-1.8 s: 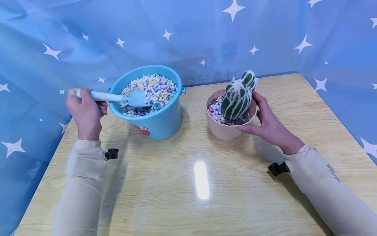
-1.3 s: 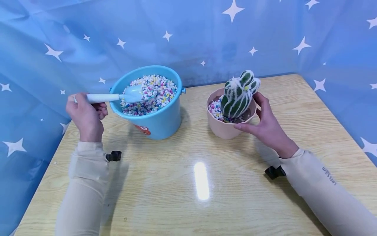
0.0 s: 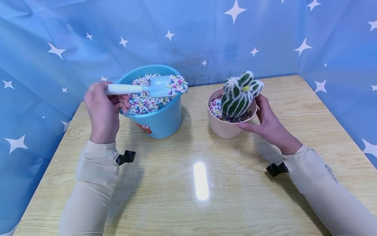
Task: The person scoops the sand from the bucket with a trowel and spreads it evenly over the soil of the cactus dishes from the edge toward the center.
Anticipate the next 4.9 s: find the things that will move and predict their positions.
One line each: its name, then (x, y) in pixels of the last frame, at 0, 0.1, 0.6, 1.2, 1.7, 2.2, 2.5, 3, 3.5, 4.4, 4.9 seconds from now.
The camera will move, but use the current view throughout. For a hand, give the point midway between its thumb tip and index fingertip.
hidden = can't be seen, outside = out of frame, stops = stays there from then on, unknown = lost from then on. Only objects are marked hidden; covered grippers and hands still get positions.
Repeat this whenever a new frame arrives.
light blue trowel with white handle: (143, 89) (146, 88) (157, 88) (170, 88) (176, 87) (179, 88) (181, 87) (184, 89) (184, 90) (187, 92) (189, 93)
left hand: (114, 84) (117, 83) (129, 81) (143, 76) (149, 73) (155, 70) (157, 69) (161, 69) (161, 70) (168, 69) (172, 69)

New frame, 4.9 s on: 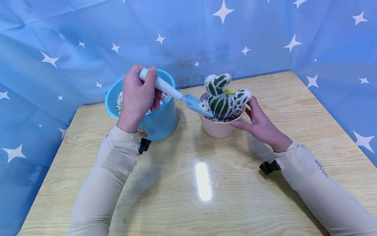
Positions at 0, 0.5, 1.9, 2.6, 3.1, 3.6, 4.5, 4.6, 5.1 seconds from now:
light blue trowel with white handle: (177, 94) (180, 95) (182, 96) (134, 85) (87, 93) (107, 98) (112, 102) (110, 102) (112, 96)
left hand: (159, 72) (163, 71) (166, 74) (104, 70) (49, 75) (82, 82) (85, 95) (85, 97) (90, 96)

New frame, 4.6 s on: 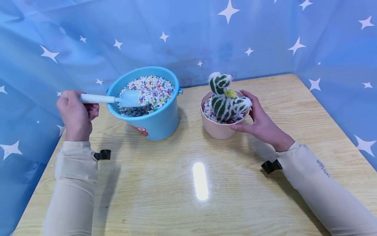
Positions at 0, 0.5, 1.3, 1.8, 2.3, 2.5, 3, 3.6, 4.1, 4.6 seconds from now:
light blue trowel with white handle: (112, 100) (114, 94) (136, 95) (151, 91) (163, 93) (167, 93) (172, 93) (175, 94) (176, 95) (177, 96)
left hand: (86, 94) (91, 93) (109, 91) (123, 85) (135, 83) (140, 83) (148, 79) (152, 79) (155, 79) (156, 78)

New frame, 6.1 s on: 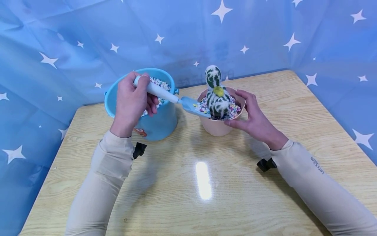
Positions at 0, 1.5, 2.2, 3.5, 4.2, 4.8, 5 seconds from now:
light blue trowel with white handle: (174, 99) (179, 98) (174, 96) hidden (111, 102) (111, 99) (112, 98)

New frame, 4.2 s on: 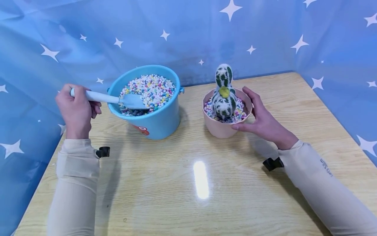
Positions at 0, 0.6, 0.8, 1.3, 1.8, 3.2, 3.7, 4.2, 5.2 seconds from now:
light blue trowel with white handle: (115, 100) (115, 96) (115, 95) (122, 94) (135, 93) (154, 91) (160, 90) (165, 93) (170, 95)
left hand: (88, 91) (89, 94) (90, 95) (95, 93) (105, 90) (125, 82) (133, 80) (136, 81) (145, 79)

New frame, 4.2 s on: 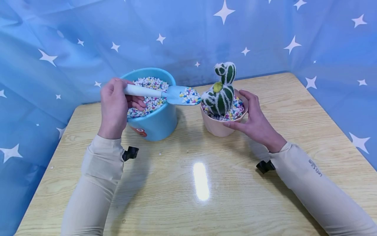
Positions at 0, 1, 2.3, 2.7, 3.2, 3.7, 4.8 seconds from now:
light blue trowel with white handle: (161, 94) (166, 96) (170, 96) (172, 96) (173, 97) (174, 97) (177, 97)
left hand: (133, 83) (141, 82) (149, 80) (152, 79) (154, 79) (155, 78) (160, 78)

